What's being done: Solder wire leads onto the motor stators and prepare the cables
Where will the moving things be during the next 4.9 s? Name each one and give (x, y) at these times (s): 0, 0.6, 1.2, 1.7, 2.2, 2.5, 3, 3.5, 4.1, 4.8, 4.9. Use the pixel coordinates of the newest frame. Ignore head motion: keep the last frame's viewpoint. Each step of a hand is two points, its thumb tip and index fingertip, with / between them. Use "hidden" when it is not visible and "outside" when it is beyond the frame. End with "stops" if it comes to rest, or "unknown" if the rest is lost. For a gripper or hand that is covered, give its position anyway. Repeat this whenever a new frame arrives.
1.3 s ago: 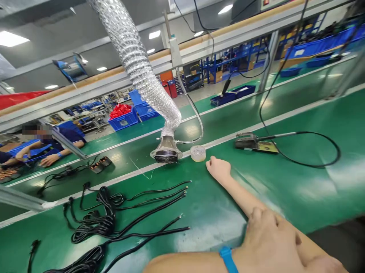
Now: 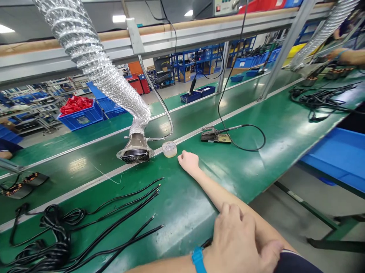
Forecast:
left hand: (274, 241)/(251, 222) (230, 205)/(228, 197) (260, 244)/(263, 209) (198, 176)/(195, 163) (171, 170)/(160, 162) (170, 169)/(165, 161) (166, 168)/(161, 161) (145, 169)/(148, 175) (146, 170)/(147, 179) (153, 169)/(151, 170) (154, 169)/(151, 167)

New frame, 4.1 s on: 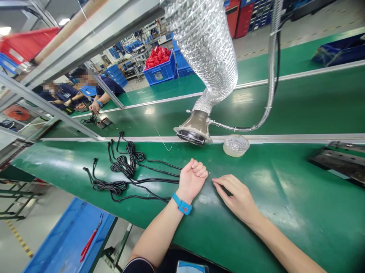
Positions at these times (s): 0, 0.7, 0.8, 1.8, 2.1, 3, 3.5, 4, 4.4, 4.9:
red-handled wire cutters: (94, 234) (94, 234) (94, 234) (94, 234) (94, 234) (94, 234) (80, 244) (50, 222) (183, 182) (240, 171)
left hand: (194, 159)/(192, 169) (202, 165)/(199, 164) (203, 165)/(201, 162) (204, 168)/(208, 161) (203, 169)/(210, 162) unknown

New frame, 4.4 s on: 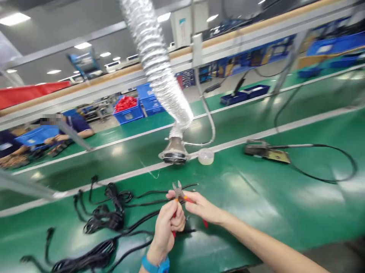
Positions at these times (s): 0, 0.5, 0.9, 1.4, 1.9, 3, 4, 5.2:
red-handled wire cutters: (181, 199) (215, 173) (204, 191) (205, 194) (206, 196) (207, 196) (208, 197) (205, 195)
left hand: (177, 202)/(177, 217) (188, 181)/(185, 177) (188, 182)/(189, 178) (193, 186)/(195, 182) (195, 188)/(197, 184) (195, 188)/(197, 185) (196, 190)/(199, 187) (190, 191)/(190, 192)
right hand: (183, 207)/(170, 192) (213, 170)/(207, 176) (206, 185)/(198, 178) (205, 184)/(198, 178) (206, 184)/(200, 182) (206, 185)/(201, 183) (206, 184)/(204, 185) (210, 191)/(204, 179)

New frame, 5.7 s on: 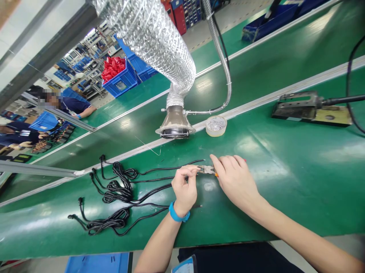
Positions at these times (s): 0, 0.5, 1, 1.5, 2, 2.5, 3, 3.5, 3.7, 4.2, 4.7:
red-handled wire cutters: (213, 171) (214, 170) (215, 170) (214, 170) (214, 171) (212, 170) (211, 170) (219, 168) (218, 172) (215, 169) (220, 164)
left hand: (193, 172)/(192, 176) (194, 172)/(192, 176) (194, 172)/(191, 177) (193, 173)/(191, 177) (192, 173)/(190, 177) (191, 173)/(189, 176) (191, 172)/(188, 175) (189, 169)/(185, 170) (191, 170)/(187, 171) (194, 172)/(192, 173) (191, 166)/(186, 164)
right hand: (221, 168)/(212, 156) (222, 166)/(214, 156) (222, 166)/(215, 159) (222, 166)/(215, 162) (221, 166)/(215, 162) (219, 166)/(213, 162) (216, 166)/(212, 164) (210, 166)/(207, 163) (200, 171)/(198, 164) (202, 168)/(204, 173) (211, 162)/(216, 169)

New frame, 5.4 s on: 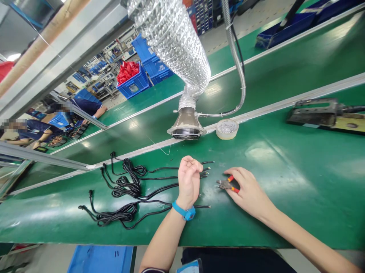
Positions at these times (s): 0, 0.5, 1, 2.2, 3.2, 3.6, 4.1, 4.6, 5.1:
red-handled wire cutters: (228, 185) (229, 197) (227, 191) (220, 164) (214, 167) stops
left hand: (197, 164)/(193, 160) (187, 161)/(188, 167) (188, 160)/(188, 167) (177, 163)/(213, 156) (174, 161)/(206, 152) stops
right hand: (227, 184)/(224, 175) (232, 199)/(225, 178) (232, 192)/(228, 182) (207, 167)/(213, 166) (215, 168)/(211, 156) (216, 168)/(212, 158) (219, 166)/(214, 158) (220, 165)/(215, 158) (221, 164)/(216, 159)

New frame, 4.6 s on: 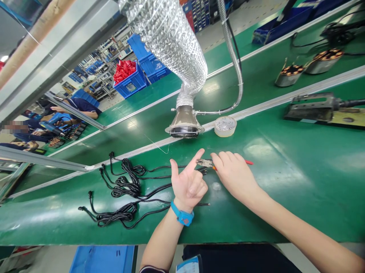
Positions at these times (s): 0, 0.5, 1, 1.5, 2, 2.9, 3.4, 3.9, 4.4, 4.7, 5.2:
right hand: (219, 162)/(214, 156) (220, 162)/(214, 156) (220, 161)/(215, 159) (220, 161)/(214, 159) (220, 162)/(214, 160) (222, 163)/(217, 163) stops

